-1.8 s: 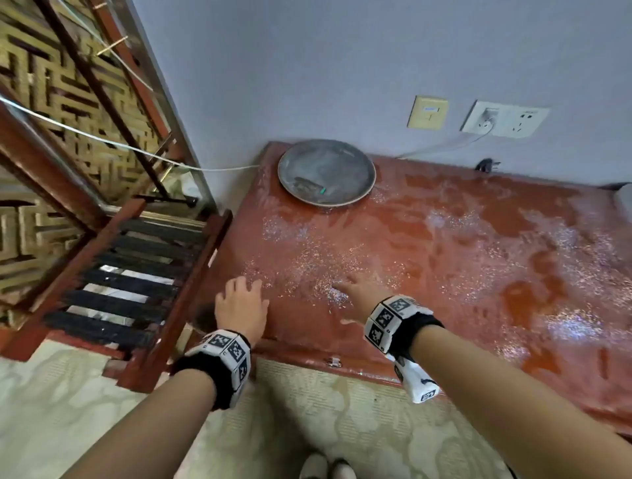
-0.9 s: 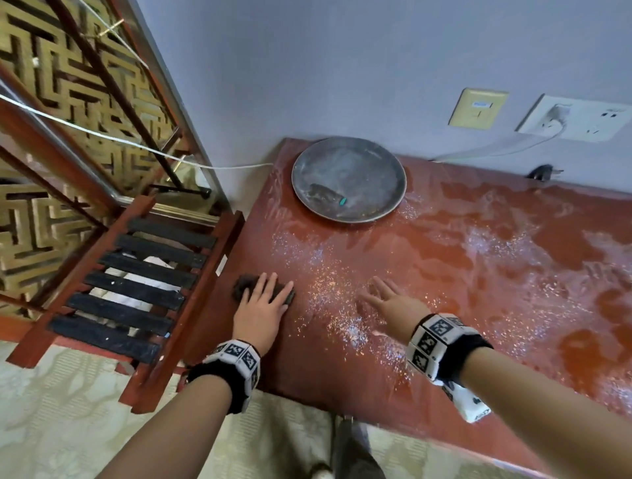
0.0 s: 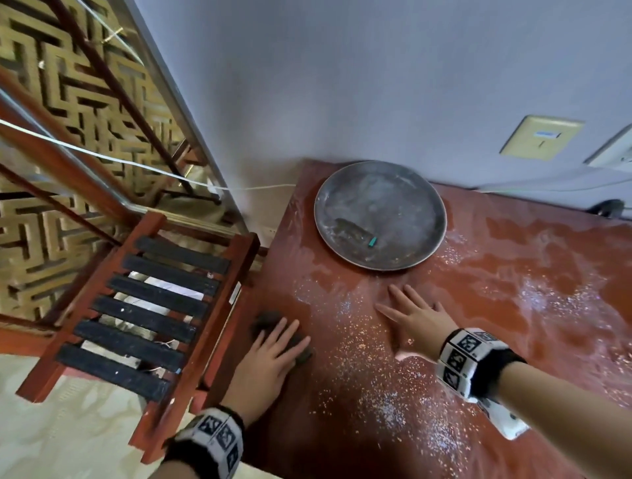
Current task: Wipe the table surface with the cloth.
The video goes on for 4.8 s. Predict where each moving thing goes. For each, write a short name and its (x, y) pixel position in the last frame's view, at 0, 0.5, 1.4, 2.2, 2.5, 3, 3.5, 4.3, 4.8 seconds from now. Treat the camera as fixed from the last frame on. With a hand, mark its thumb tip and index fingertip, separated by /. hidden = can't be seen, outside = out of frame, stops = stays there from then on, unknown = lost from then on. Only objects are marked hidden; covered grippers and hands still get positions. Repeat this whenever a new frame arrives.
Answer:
dark brown cloth: (278, 334) (278, 302) (293, 289) (313, 265) (294, 235) (307, 261) (340, 286) (354, 299) (384, 291)
left hand: (294, 357)/(307, 344) (291, 323)/(306, 308) (294, 310)/(317, 303) (295, 304)/(308, 281) (316, 248)/(308, 234) (303, 296)/(311, 279) (335, 324)/(345, 307) (329, 321)/(331, 275) (327, 323)/(331, 276)
right hand: (393, 359)/(374, 298) (384, 344)/(372, 283) (384, 345)/(373, 284) (387, 344)/(375, 284) (386, 342)/(375, 284) (386, 343)/(375, 284) (386, 342)/(375, 285) (364, 336)/(363, 305) (397, 317)/(383, 284)

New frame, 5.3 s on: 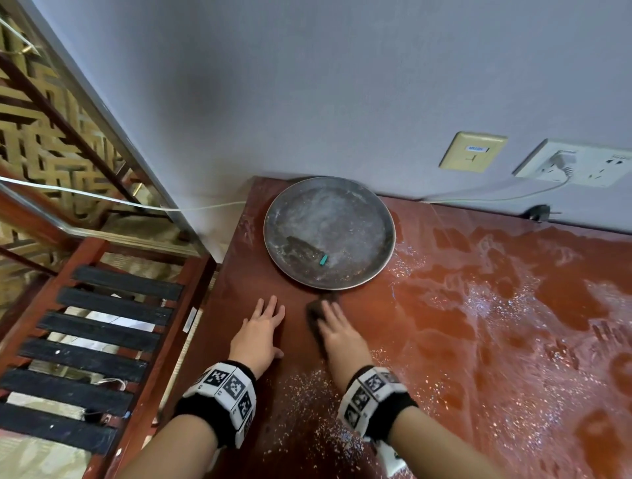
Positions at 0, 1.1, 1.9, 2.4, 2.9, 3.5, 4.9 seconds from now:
dark brown cloth: (318, 318) (394, 302) (273, 370) (247, 397) (253, 402) (230, 431) outside
left hand: (281, 350)/(283, 299) (281, 350)/(281, 306) (226, 411)/(248, 364) (206, 437)/(236, 377) outside/(231, 376) outside/(206, 393) outside/(243, 403)
right hand: (336, 336)/(318, 305) (400, 318)/(386, 289) (290, 387)/(270, 364) (258, 419)/(241, 393) (268, 425)/(251, 399) (246, 446)/(238, 422) outside

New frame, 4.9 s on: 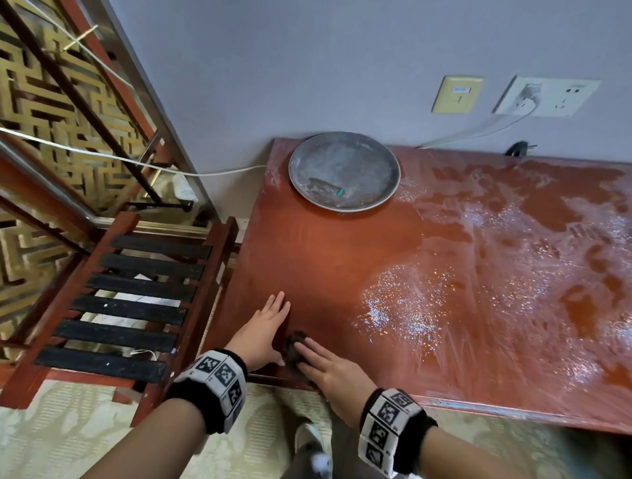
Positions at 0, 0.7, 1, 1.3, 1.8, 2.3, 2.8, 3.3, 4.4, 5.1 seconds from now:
dark brown cloth: (295, 350) (388, 324) (351, 361) (358, 361) (345, 350) (355, 309) (379, 276) (386, 269) (351, 284) (367, 355)
left hand: (286, 358)/(288, 294) (298, 356)/(293, 288) (299, 355)/(293, 288) (298, 355)/(293, 286) (307, 347)/(298, 283) (333, 324)/(334, 267) (343, 307)/(344, 256) (356, 296)/(355, 244) (328, 322)/(338, 274) (336, 353)/(327, 287)
right hand: (319, 379)/(303, 387) (405, 363)/(387, 327) (375, 397)/(350, 379) (387, 395)/(360, 382) (370, 383)/(349, 370) (375, 319)/(352, 300) (400, 289)/(376, 270) (405, 282)/(381, 262) (370, 294)/(349, 282) (402, 396)/(378, 388)

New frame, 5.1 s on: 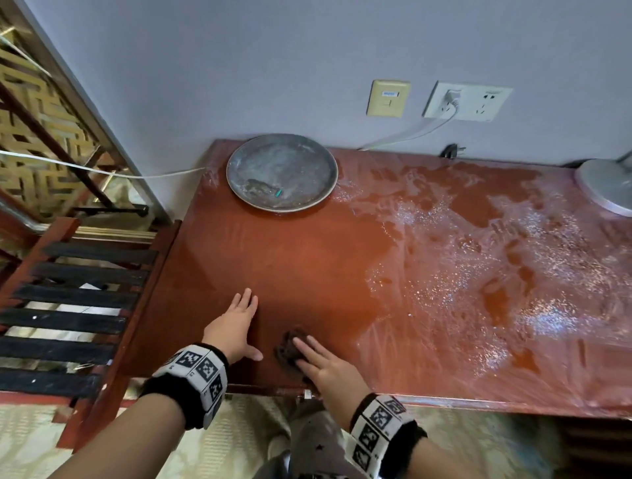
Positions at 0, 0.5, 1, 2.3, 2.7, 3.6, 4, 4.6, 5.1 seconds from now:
dark brown cloth: (291, 354) (267, 373) (352, 354) (385, 283) (331, 277) (340, 211) (352, 190) (347, 193) (345, 163)
left hand: (262, 353)/(257, 288) (261, 347)/(257, 287) (263, 351)/(257, 288) (304, 286)/(302, 242) (309, 265)/(307, 225) (313, 243)/(315, 206) (316, 243)/(318, 206) (316, 239)/(318, 208) (319, 238)/(318, 226)
right hand: (322, 392)/(301, 385) (283, 403)/(272, 417) (386, 434)/(352, 385) (399, 317)/(380, 288) (345, 287)/(348, 294) (353, 227)/(339, 214) (356, 200)/(343, 188) (357, 209)/(344, 193) (352, 167)/(342, 157)

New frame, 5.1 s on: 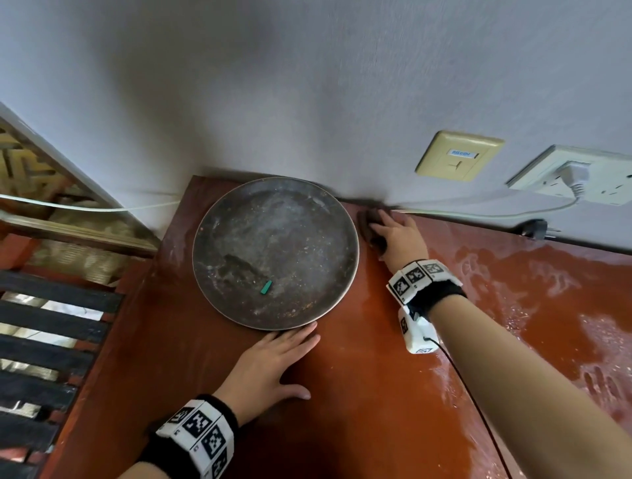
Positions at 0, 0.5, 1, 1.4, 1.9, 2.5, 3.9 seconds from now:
dark brown cloth: (371, 227) (379, 215) (394, 235) (407, 251) stops
round grey metal tray: (275, 253) (275, 253) (275, 253) (278, 255) (271, 292) (269, 455) (441, 478)
left hand: (314, 397)/(318, 346) (310, 391)/(319, 345) (225, 298)/(194, 260) (235, 300)/(188, 235) (220, 348)/(176, 263) outside/(156, 388) outside/(360, 373)
right hand: (381, 243)/(368, 222) (386, 230)/(375, 216) (383, 254)/(374, 226) (334, 275)/(362, 214) (335, 319)/(350, 260) outside/(363, 395) outside/(534, 465)

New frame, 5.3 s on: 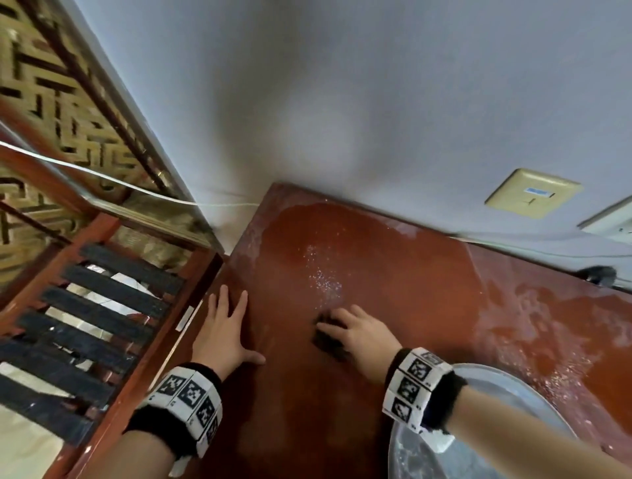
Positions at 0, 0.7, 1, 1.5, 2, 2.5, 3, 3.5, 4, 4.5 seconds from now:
dark brown cloth: (330, 336) (330, 322) (339, 259) (306, 234) (235, 266) (236, 255) (279, 199) (281, 193) (329, 212) (335, 242)
left hand: (268, 356)/(244, 284) (267, 336)/(248, 266) (267, 332)/(248, 264) (270, 327)/(246, 258) (270, 320)/(235, 265) (269, 312)/(233, 256) (271, 308)/(233, 252) (280, 293)/(249, 239) (284, 291)/(254, 238) (284, 292)/(255, 239)
right hand: (344, 359)/(322, 331) (360, 354)/(331, 333) (357, 289)/(337, 262) (312, 244)/(295, 219) (242, 271)/(225, 264) (249, 259)/(224, 258) (280, 201)/(270, 196) (289, 197)/(272, 188) (325, 216)/(316, 211) (350, 249)/(326, 229)

